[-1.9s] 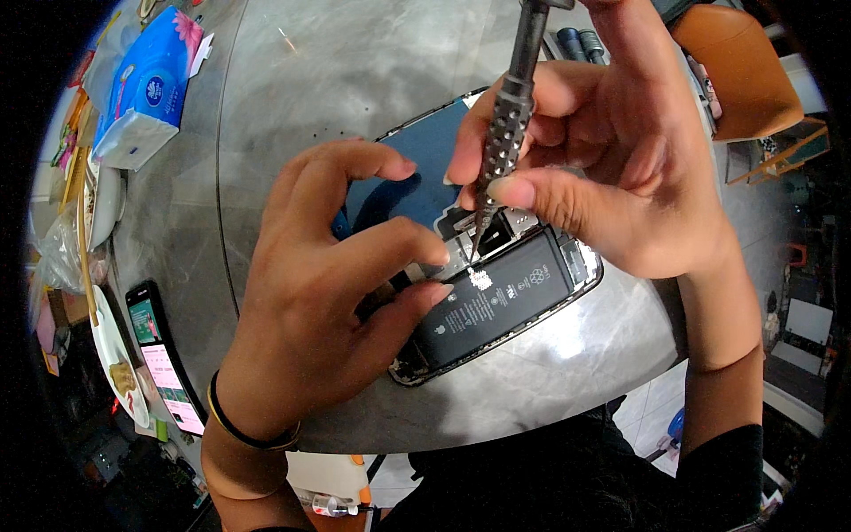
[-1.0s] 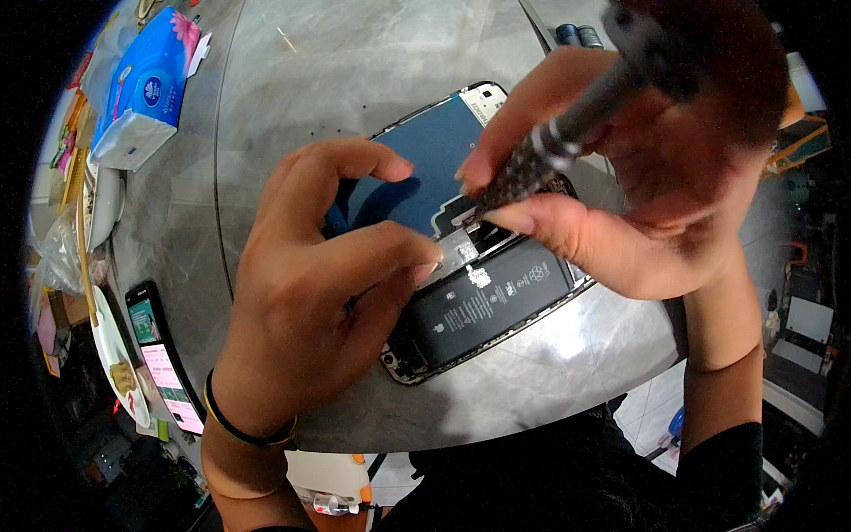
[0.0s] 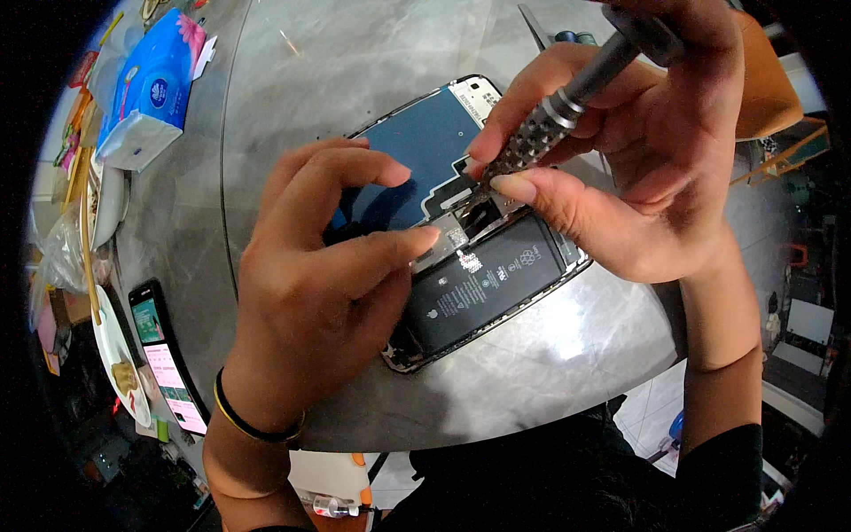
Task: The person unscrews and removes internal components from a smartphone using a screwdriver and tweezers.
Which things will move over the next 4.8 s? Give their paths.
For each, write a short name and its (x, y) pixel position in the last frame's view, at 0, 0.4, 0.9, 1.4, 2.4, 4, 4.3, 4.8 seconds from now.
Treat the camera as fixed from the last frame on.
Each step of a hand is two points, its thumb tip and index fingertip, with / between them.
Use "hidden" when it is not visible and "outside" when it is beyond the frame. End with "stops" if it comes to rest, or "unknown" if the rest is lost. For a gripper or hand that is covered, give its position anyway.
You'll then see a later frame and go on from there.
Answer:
silver precision screwdriver: (556, 116) (565, 138) (552, 128) (511, 93) (541, 96) (530, 104) stops
left hand: (392, 255)/(422, 237) (395, 260)/(426, 236) (426, 283)/(423, 238) (427, 282)/(422, 233) (442, 300)/(417, 228) (447, 300)/(449, 219) (447, 300)/(444, 220) (440, 300)/(437, 224)
right hand: (549, 211)/(542, 103) (563, 206)/(570, 91) (550, 192)/(563, 74) (511, 162)/(521, 43) (513, 106)/(565, 0) (511, 100)/(534, 25) (512, 106)/(534, 29) (517, 112)/(529, 16)

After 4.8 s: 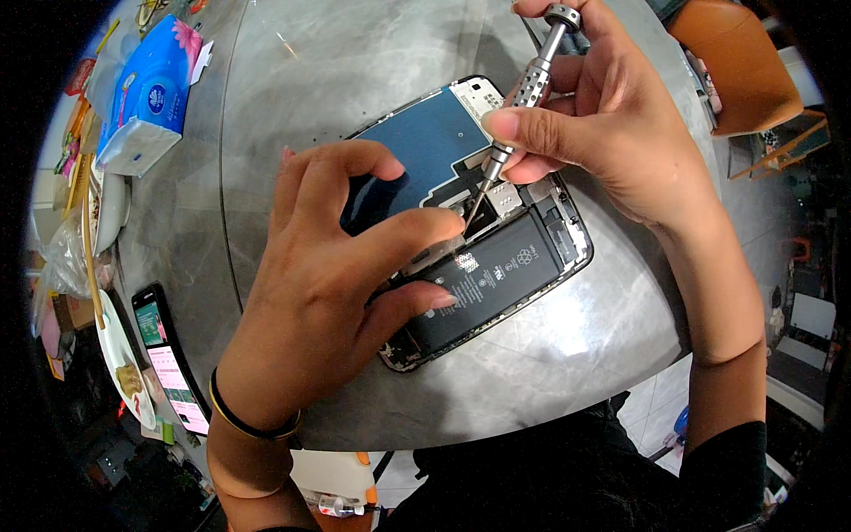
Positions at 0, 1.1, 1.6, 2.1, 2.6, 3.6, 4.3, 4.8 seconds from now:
silver precision screwdriver: (524, 101) (550, 127) (550, 127) (554, 144) (560, 158) (555, 172) (536, 181) (537, 175)
left hand: (439, 300)/(435, 224) (434, 299)/(427, 225) (444, 303)/(426, 223) (442, 304)/(421, 227) (411, 273)/(411, 224) (413, 262)/(407, 223) (410, 261)/(412, 220) (408, 256)/(423, 196)
right hand: (512, 110)/(523, 13) (519, 198)/(541, 7) (515, 201)/(543, 29) (537, 214)/(577, 77) (557, 221)/(597, 103) (557, 229)/(569, 128) (528, 237)/(507, 150) (524, 254)/(490, 180)

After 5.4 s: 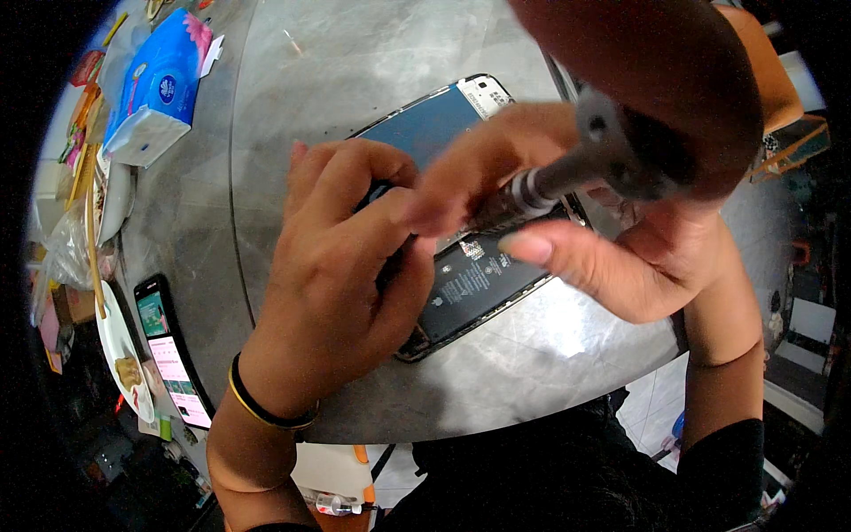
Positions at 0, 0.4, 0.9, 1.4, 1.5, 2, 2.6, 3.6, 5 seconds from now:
silver precision screwdriver: (535, 190) (531, 157) (535, 146) (511, 163) (519, 153) (510, 157) (515, 166) (518, 157) (562, 52)
left hand: (408, 248)/(417, 218) (403, 249)/(418, 207) (406, 255)/(411, 217) (409, 253)/(412, 219) (407, 254)/(411, 219) (405, 254)/(416, 219) (410, 248)/(425, 216) (411, 252)/(416, 209) (309, 131)/(300, 106)
right hand: (470, 276)/(451, 191) (482, 250)/(468, 148) (493, 232)/(483, 101) (441, 235)/outside (452, 234)/outside (465, 239)/outside (475, 255)/outside (486, 213)/outside (530, 61)/outside

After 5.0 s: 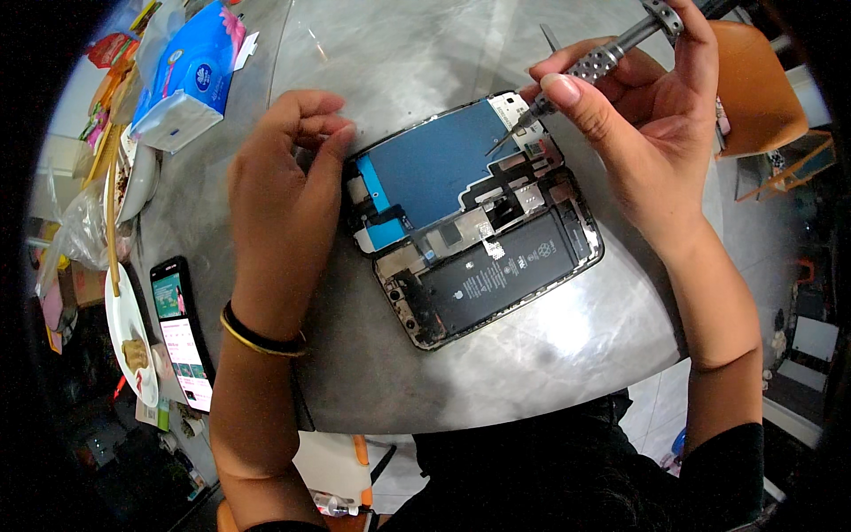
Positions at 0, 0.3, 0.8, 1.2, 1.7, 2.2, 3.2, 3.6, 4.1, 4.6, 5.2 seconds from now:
silver precision screwdriver: (585, 70) (583, 71) (614, 84) (650, 109) (670, 130) (682, 153) (679, 184) (661, 173) (676, 151) (712, 207) (709, 203)
tiny screw: hidden hidden hidden (470, 204) (479, 208) (482, 222) (482, 240) (478, 236) (484, 244) (466, 261) (478, 249)
left hand: (345, 127)/(338, 102) (361, 131)/(351, 129) (409, 149)/(392, 152) (450, 195)/(421, 187) (456, 187)/(443, 216) (466, 203)/(444, 221) (467, 262)/(456, 219) (461, 248)/(451, 191) (477, 257)/(438, 181) (421, 259)/(445, 192) (428, 244)/(454, 201)
right hand: (558, 77)/outside (553, 80)/outside (577, 112)/outside (616, 138)/outside (701, 163)/(762, 38) (685, 186)/(773, 65) unknown

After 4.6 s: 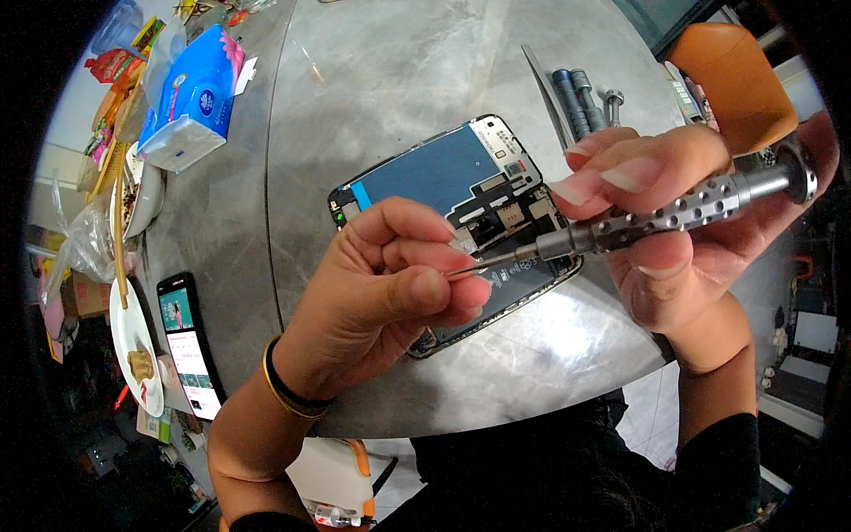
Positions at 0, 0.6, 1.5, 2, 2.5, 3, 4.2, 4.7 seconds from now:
silver precision screwdriver: (658, 218) (659, 214) (659, 215) (660, 193) (656, 193) (665, 225) (663, 208) (662, 207)
tiny screw: (447, 275) (458, 265) (456, 243) (460, 254) (462, 262) (463, 253) (457, 259) (456, 257)
left hand: (408, 275)/(428, 216) (414, 262)/(437, 223) (416, 241)/(446, 201) (428, 257)/(455, 223) (439, 252)/(450, 218) (433, 256)/(442, 213) (426, 260)/(445, 234) (429, 261)/(444, 237)

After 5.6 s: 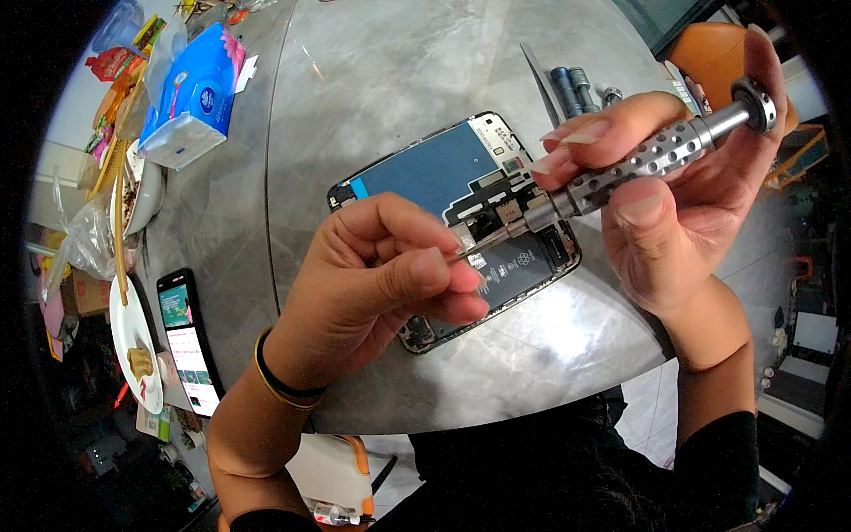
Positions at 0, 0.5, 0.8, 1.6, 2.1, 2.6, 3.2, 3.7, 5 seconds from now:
silver precision screwdriver: (632, 168) (616, 152) (608, 142) (613, 153) (540, 197) (535, 202) (505, 217) (498, 212) (508, 212)
left hand: (417, 261)/(435, 242) (420, 262)/(439, 243) (424, 263)/(442, 243) (328, 164)/(363, 144) (337, 163)/(370, 148) (352, 167)/(379, 156) (371, 196)/(385, 165) (419, 235)/(419, 229) (418, 235)/(421, 228)
right hand: (629, 221)/(737, 21) (602, 199)/(706, 6) (576, 191)/outside (584, 198)/(672, 16) (525, 228)/(596, 41) (518, 234)/(576, 50) (486, 260)/(462, 126) (470, 251)/(478, 78) (490, 243)/(546, 38)

